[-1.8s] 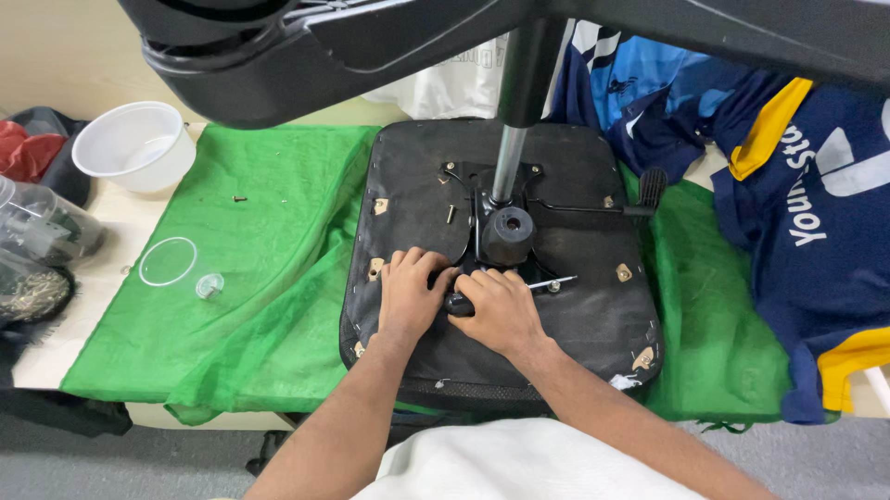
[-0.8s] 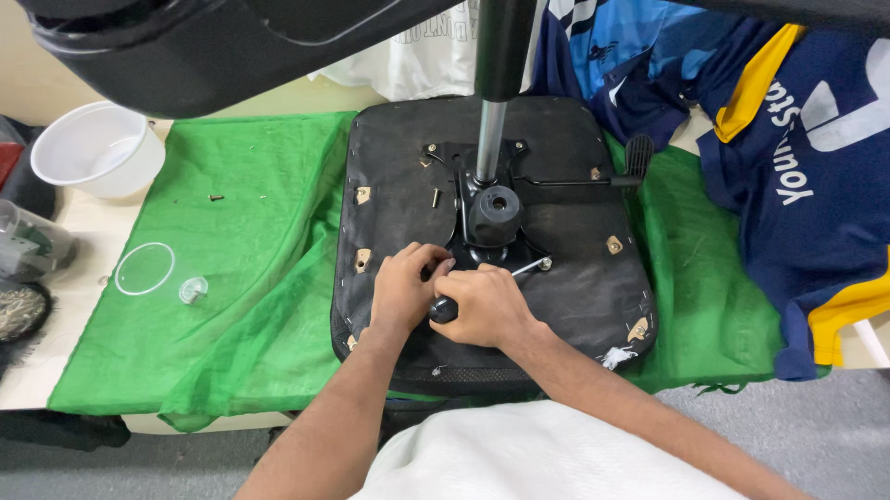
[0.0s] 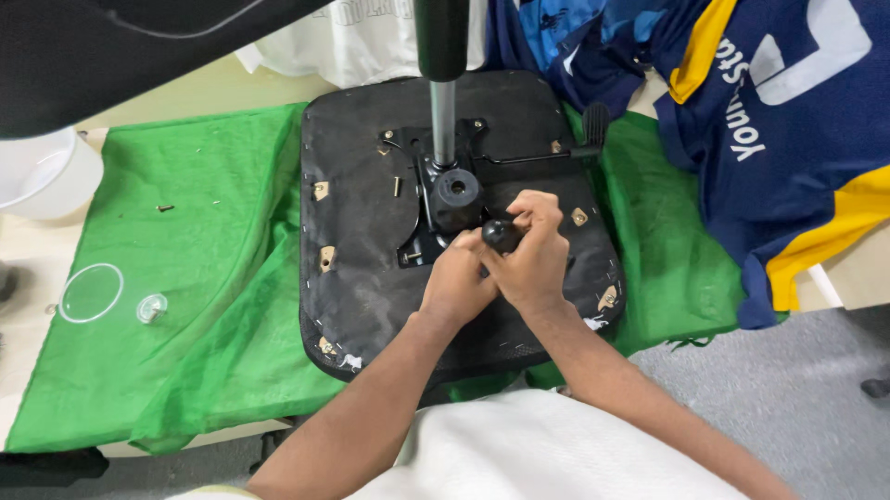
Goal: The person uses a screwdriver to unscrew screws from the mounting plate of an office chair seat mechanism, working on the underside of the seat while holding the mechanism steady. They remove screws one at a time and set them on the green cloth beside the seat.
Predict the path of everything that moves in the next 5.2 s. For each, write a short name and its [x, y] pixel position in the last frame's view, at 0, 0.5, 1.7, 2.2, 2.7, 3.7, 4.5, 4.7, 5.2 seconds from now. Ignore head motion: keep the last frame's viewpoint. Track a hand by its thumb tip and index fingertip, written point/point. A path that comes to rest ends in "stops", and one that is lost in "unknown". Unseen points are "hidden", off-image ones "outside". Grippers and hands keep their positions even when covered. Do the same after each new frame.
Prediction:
black-handled screwdriver: [499, 236] [618, 186] [646, 182] [646, 176] [626, 159] stops
left hand: [505, 268]/[501, 243] [575, 254]/[572, 235] [580, 235]/[576, 225] stops
right hand: [468, 231]/[521, 203] [595, 167]/[617, 171] [622, 165]/[654, 162] [616, 167]/[675, 139] [610, 156]/[653, 115] [610, 149]/[634, 125] [623, 151]/[629, 125] stops

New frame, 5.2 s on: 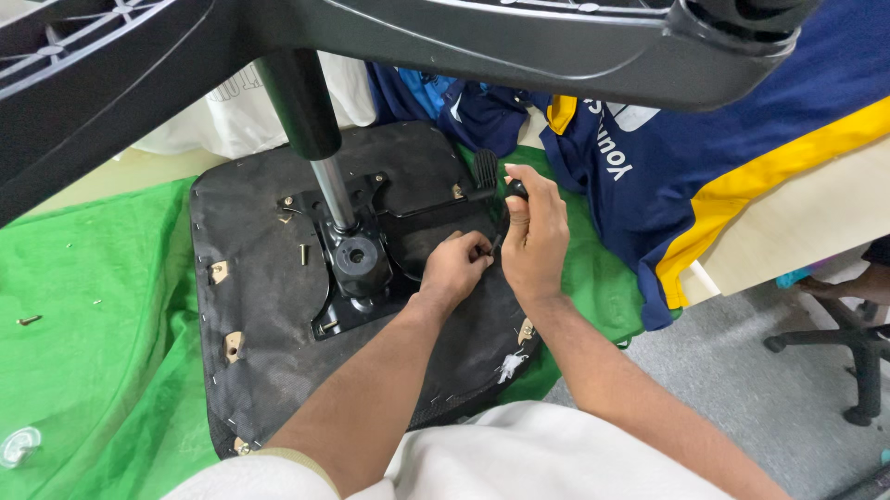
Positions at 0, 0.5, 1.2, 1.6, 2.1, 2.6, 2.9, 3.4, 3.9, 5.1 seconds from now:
black-handled screwdriver: [513, 197] [516, 195] [509, 197] [527, 197] [524, 197] [515, 201] [525, 198] [522, 197] [510, 216] [527, 206]
left hand: [490, 263]/[486, 251] [489, 261]/[486, 251] [489, 260]/[490, 247] [488, 261]/[486, 251] [487, 261]/[483, 254] [490, 260]/[488, 247] [490, 263]/[489, 251] [490, 261]/[486, 252] [490, 262]/[487, 253] [501, 249]/[503, 231]
right hand: [512, 191]/[512, 168] [511, 183]/[516, 162] [512, 188]/[508, 170] [510, 186]/[524, 169] [516, 186]/[521, 169] [515, 178]/[515, 157] [530, 178]/[529, 152] [508, 183]/[513, 169] [525, 169]/[513, 196] [536, 158]/[533, 193]

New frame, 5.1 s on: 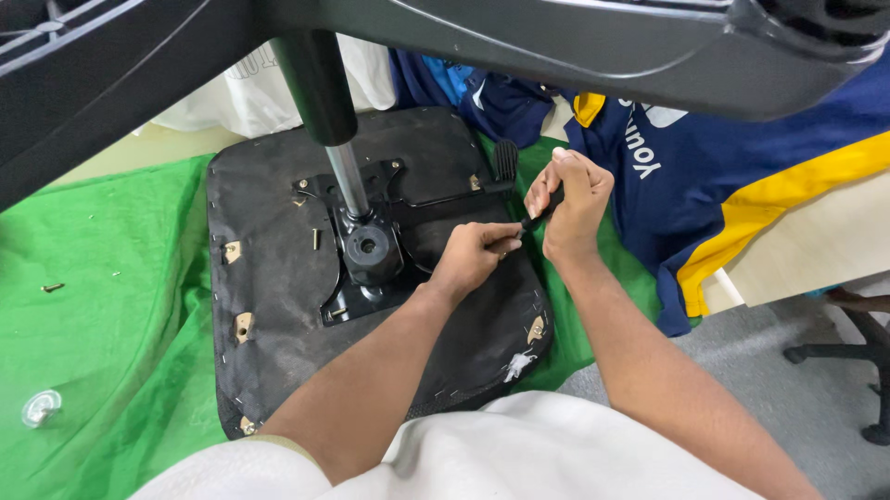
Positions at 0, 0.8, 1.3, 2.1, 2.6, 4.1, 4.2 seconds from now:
black-handled screwdriver: [548, 203] [534, 203] [536, 193] [523, 199] [551, 205] [538, 204] [541, 201]
small metal screw: [519, 236] [512, 245] [512, 240] [504, 250] stops
left hand: [517, 244]/[520, 226] [511, 247]/[516, 240] [511, 243]/[512, 240] [503, 253]/[508, 238] [487, 258]/[504, 240] stops
right hand: [561, 153]/[555, 189] [560, 149]/[544, 181] [548, 143]/[548, 156] [518, 155]/[525, 164] [574, 150]/[562, 191] [551, 149]/[536, 188] [556, 145]/[540, 187]

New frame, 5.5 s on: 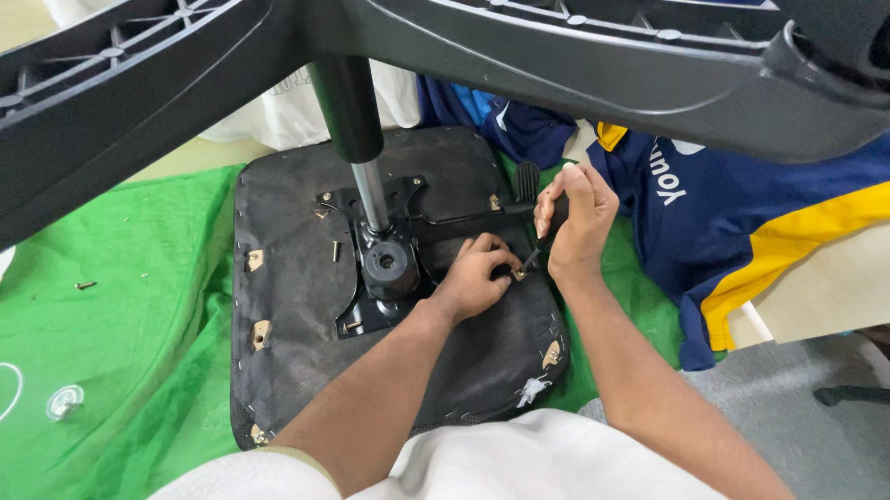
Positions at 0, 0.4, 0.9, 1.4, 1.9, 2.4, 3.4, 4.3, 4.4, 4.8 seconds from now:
right hand: [572, 168]/[559, 198] [571, 166]/[540, 188] [560, 168]/[557, 178] [592, 172]/[562, 202] [561, 163]/[550, 178] [600, 170]/[546, 212] [554, 171]/[544, 199] [563, 179]/[545, 212] [551, 183]/[541, 201] [562, 175]/[546, 218]

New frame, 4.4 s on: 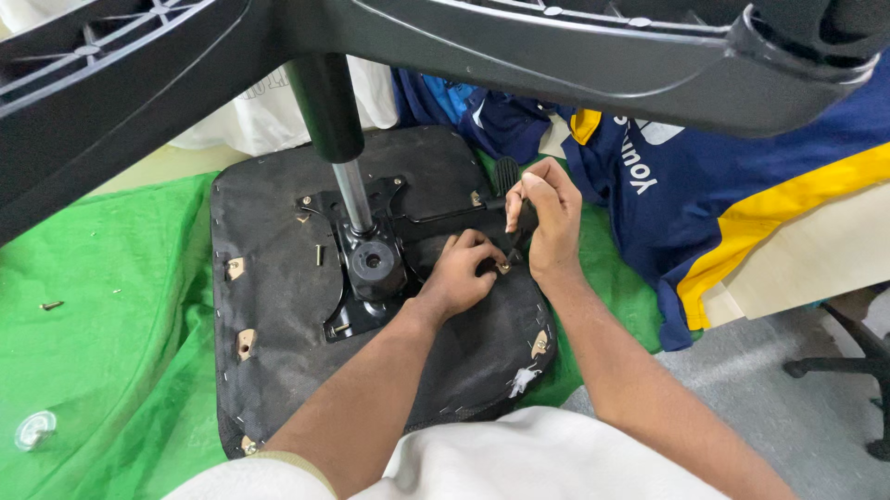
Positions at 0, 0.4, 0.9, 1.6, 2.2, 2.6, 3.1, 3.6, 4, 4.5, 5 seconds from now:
right hand: [531, 174]/[523, 193] [543, 166]/[528, 209] [517, 168]/[518, 182] [530, 168]/[521, 184] [551, 156]/[529, 198] [528, 154]/[528, 168] [548, 159]/[525, 200] [535, 154]/[525, 177] [552, 153]/[533, 199] [521, 162]/[513, 172] [549, 164]/[538, 192]

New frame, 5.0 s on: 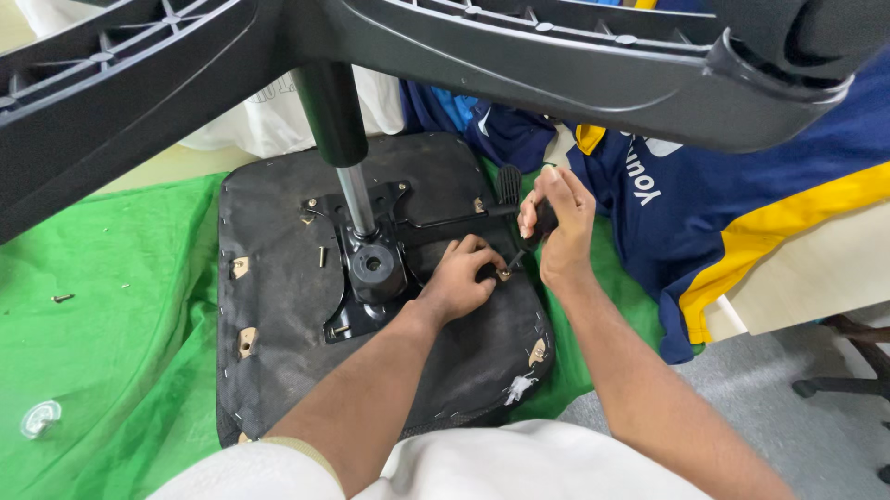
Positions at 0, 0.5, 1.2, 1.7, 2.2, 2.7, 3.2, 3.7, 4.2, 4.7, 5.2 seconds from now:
black-handled screwdriver: [540, 225] [527, 219] [532, 220] [532, 224] [532, 221] [518, 216] [528, 224] [530, 218] [523, 221] [538, 226] [535, 218]
left hand: [489, 285]/[502, 269] [487, 285]/[502, 269] [488, 284]/[501, 268] [486, 285]/[502, 269] [480, 237]/[489, 229] [488, 285]/[500, 267] stops
right hand: [551, 172]/[540, 199] [545, 167]/[523, 194] [544, 164]/[544, 176] [541, 171]/[529, 214] [542, 167]/[524, 212] [538, 160]/[527, 179] [540, 173]/[531, 192] [556, 168]/[527, 197] [535, 166]/[527, 183] [543, 181]/[540, 198] [556, 165]/[536, 198]

